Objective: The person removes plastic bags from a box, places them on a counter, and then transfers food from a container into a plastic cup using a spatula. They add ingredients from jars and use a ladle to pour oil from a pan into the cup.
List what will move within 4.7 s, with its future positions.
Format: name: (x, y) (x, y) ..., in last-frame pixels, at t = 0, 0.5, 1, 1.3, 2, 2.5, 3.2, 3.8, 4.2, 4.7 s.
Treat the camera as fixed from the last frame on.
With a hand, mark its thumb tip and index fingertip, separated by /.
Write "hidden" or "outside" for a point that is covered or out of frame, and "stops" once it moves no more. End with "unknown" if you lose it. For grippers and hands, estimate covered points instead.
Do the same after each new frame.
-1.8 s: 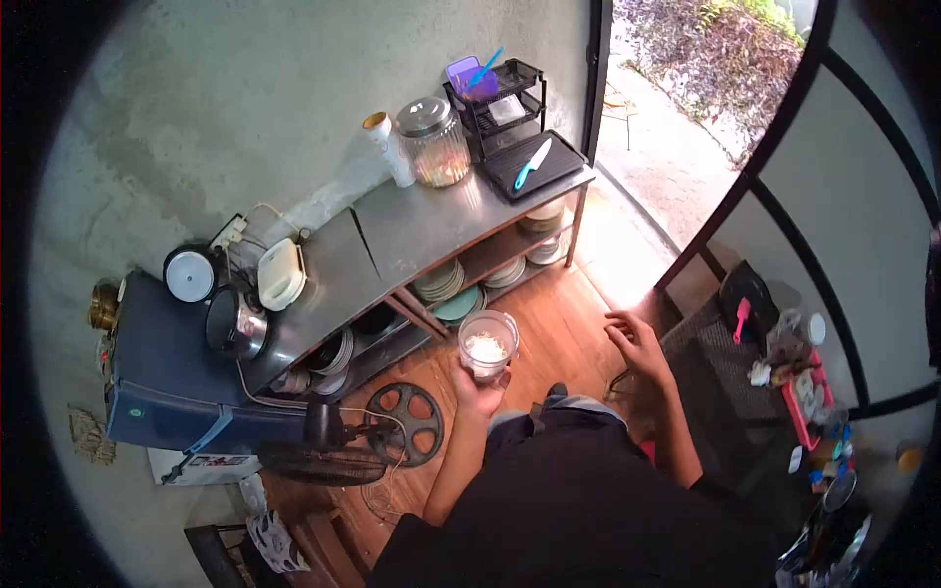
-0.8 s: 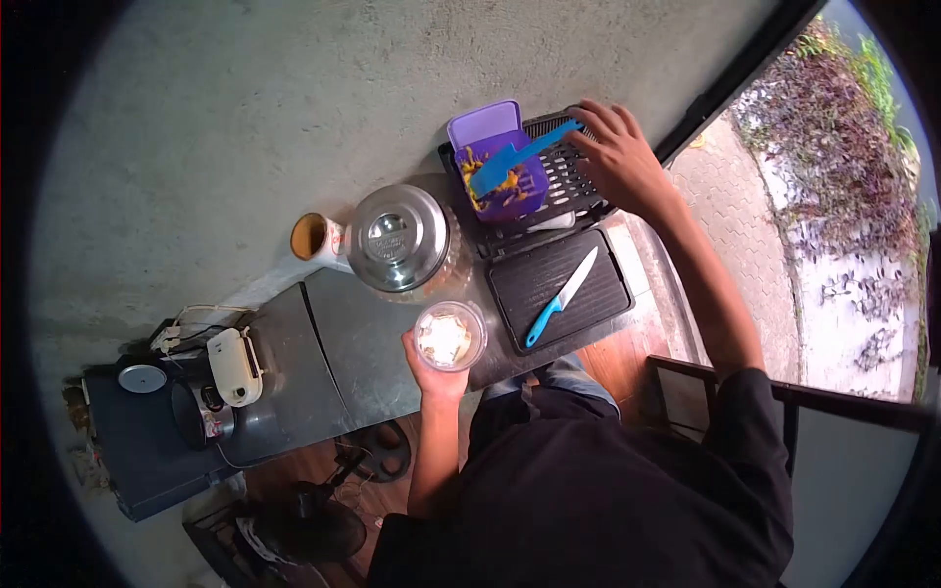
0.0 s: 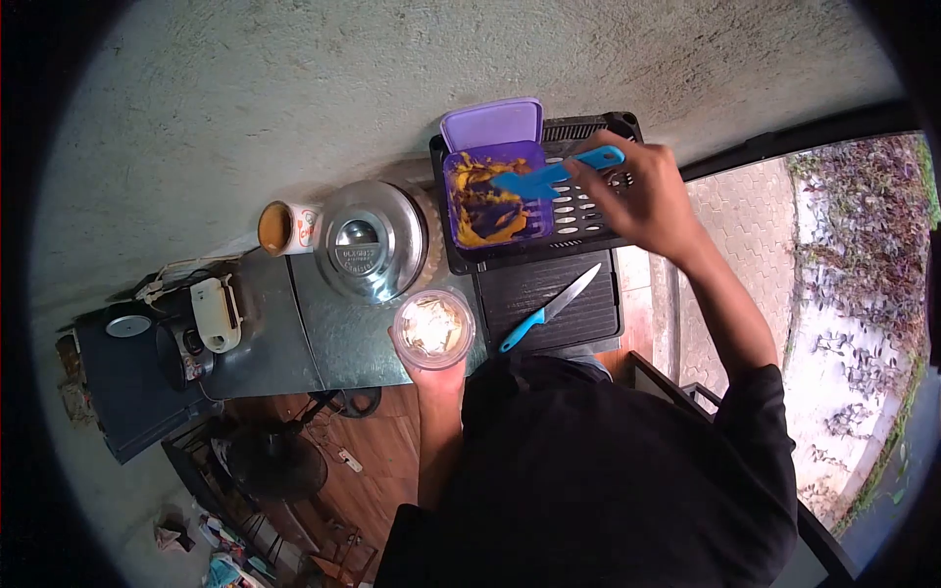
clear plastic cup: (434, 328) (436, 319) (425, 323) (422, 322) (434, 311) (433, 337) (432, 352) (429, 359) stops
blue spatula: (556, 173) (528, 189) (527, 195) (536, 192) (563, 273) (513, 408) (482, 432) (485, 407) (499, 405) (505, 396)
left hand: (394, 329)/(416, 300) (390, 322)/(415, 293) (380, 325)/(404, 297) (377, 326)/(402, 296) (384, 310)/(409, 284) (375, 337)/(405, 305) (370, 364)/(384, 332) (367, 372)/(376, 337) stops
right hand: (573, 171)/(581, 162) (539, 197)/(543, 181) (549, 176)/(551, 181) (566, 166)/(564, 180) (685, 240)/(669, 245) (566, 423)/(573, 410) (544, 433)/(554, 431) (577, 379)/(576, 380) (600, 386)/(598, 382) (609, 373)/(603, 372)

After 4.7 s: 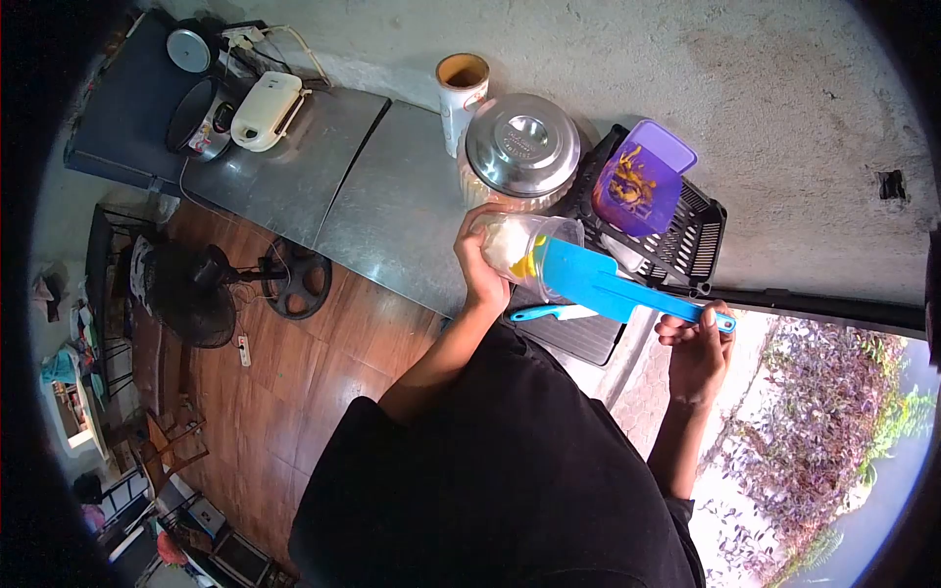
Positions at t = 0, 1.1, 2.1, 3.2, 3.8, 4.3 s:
clear plastic cup: (531, 254) (531, 249) (510, 254) (527, 236) (566, 217) (565, 261)
blue spatula: (632, 294) (648, 313) (743, 234) (726, 188) (770, 207) (727, 317)
left hand: (471, 227)/(498, 207) (471, 221)/(506, 216) (466, 225)/(504, 221) (497, 194)/(538, 197) (522, 181)/(556, 194) (526, 195)/(562, 215)
right hand: (713, 309)/(702, 313) (688, 349)/(698, 336) (730, 259)/(727, 260) (709, 220)/(702, 227) (776, 288)/(762, 289) (716, 387)/(717, 363)

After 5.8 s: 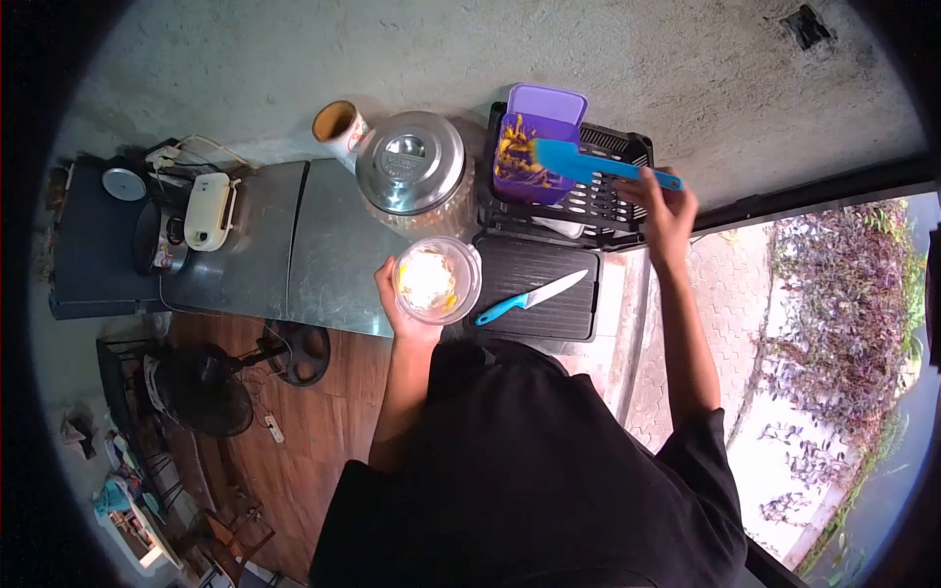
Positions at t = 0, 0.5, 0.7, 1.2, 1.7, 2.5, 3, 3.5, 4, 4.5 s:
clear plastic cup: (435, 279) (420, 298) (413, 300) (366, 306) (358, 292) (532, 518) outside outside stops
blue spatula: (603, 166) (579, 161) (579, 161) (579, 161) (579, 161) (579, 161) (579, 161) hidden hidden hidden
purple container lid: (547, 104) (547, 104) (547, 104) (545, 110) (534, 146) (524, 190) (524, 190) hidden hidden hidden
left hand: (382, 265)/(418, 250) (374, 289)/(401, 273) (366, 293)/(394, 273) (327, 297)/(362, 277) (321, 277)/(358, 260) (543, 450)/(552, 469) (533, 575)/(524, 570) outside/(583, 585) outside outside
right hand: (646, 170)/(639, 176) (663, 149)/(668, 146) (599, 116)/(602, 100) (573, 116)/(575, 107) (563, 194)/(556, 179) (484, 526)/(557, 535) outside (485, 577)/outside (448, 565)/(439, 581) outside

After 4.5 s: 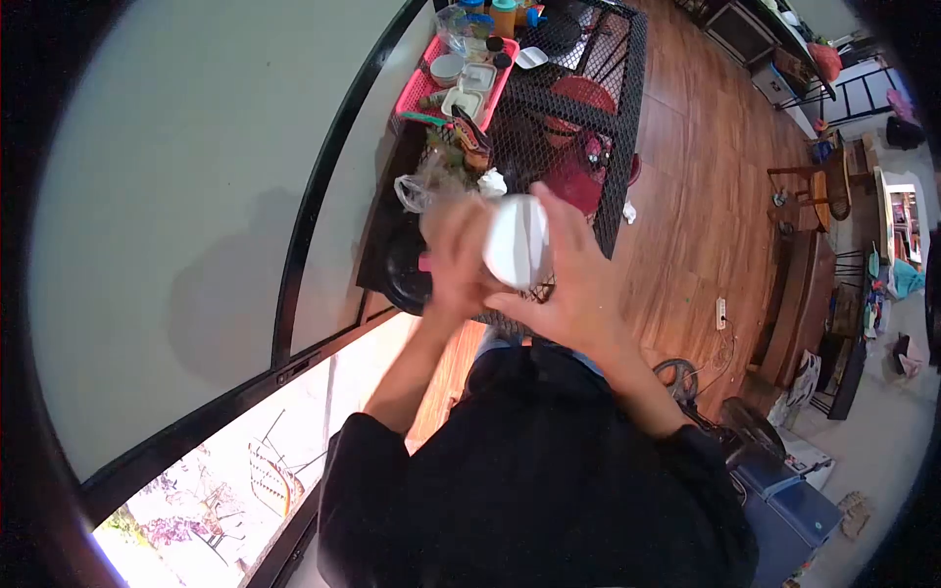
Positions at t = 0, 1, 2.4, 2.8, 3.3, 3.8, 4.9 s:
clear jar of brown topping: (485, 253) (515, 350) (520, 336) (526, 342) (524, 350) (534, 352) (543, 341)
white jar lid: (516, 243) (551, 361) (558, 301) stops
left hand: (516, 264)/(487, 209) (529, 397)/(549, 331) (526, 374)/(521, 303) (529, 375)/(525, 312) (559, 391)/(578, 339) (555, 390)/(576, 339) (561, 373)/(563, 314)
right hand: (497, 289)/(542, 193) (547, 401)/(524, 329) (548, 312)/(565, 279) (577, 326)/(571, 322) (533, 378)/(522, 355) (532, 383)/(517, 358) (562, 359)/(556, 352)

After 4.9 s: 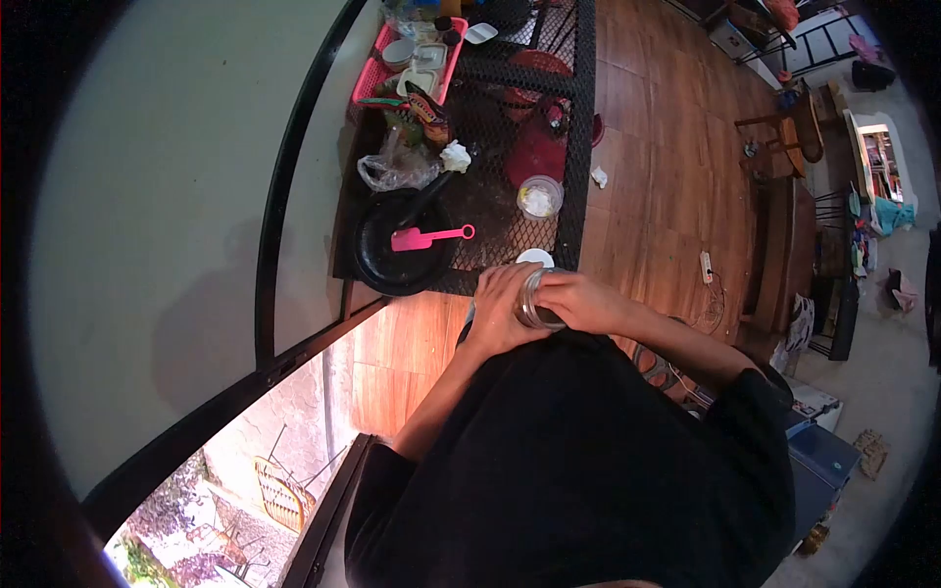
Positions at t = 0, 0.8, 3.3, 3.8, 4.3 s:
clear jar of brown topping: (525, 300) (502, 276) (511, 302) (518, 247) (508, 241)
left hand: (548, 329)/(540, 267) (522, 303)/(488, 249) (531, 327)/(520, 274) (537, 277)/(511, 221) (529, 265)/(496, 219)
right hand: (547, 313)/(539, 307) (558, 189)/(554, 181) (515, 322)/(504, 313) (550, 213)/(546, 209) (556, 192)/(555, 182)

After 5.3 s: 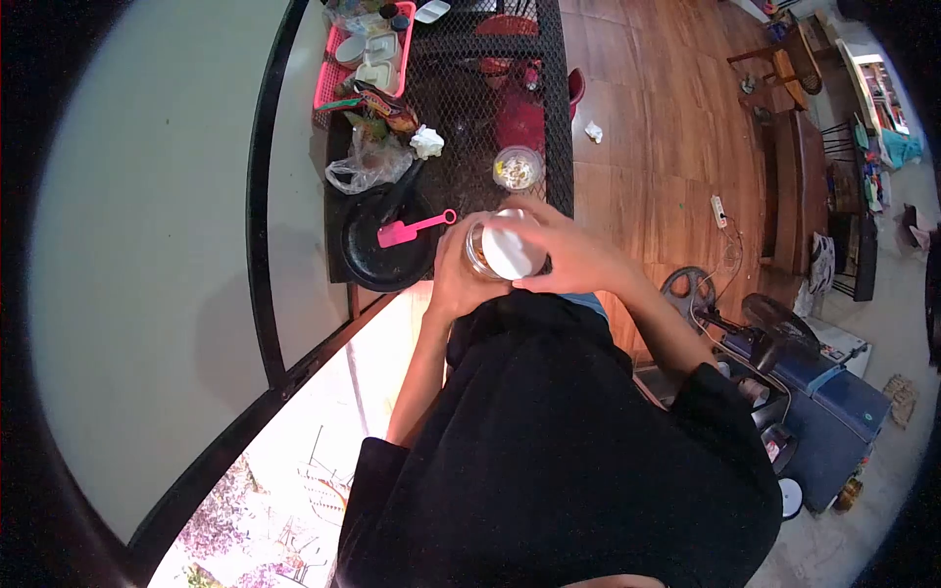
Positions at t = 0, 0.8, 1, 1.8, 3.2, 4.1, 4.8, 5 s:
clear plastic cup: (518, 169) (518, 169) (518, 169) (507, 170) (716, 143) outside outside outside
clear jar of brown topping: (484, 250) (442, 238) (434, 241) (297, 168) (334, 150) stops
white jar lid: (513, 244) (454, 218) (448, 229) (286, 154) (309, 150) stops
left hand: (512, 283)/(482, 216) (476, 252)/(424, 194) (477, 257)/(423, 195) (321, 140)/(271, 162) (697, 185)/(679, 133) (681, 11)/outside outside outside
right hand: (523, 283)/(491, 222) (496, 244)/(515, 189) (447, 272)/(417, 196) (501, 192)/(527, 127) (717, 167)/(737, 110) (720, 17)/(717, 13) outside outside

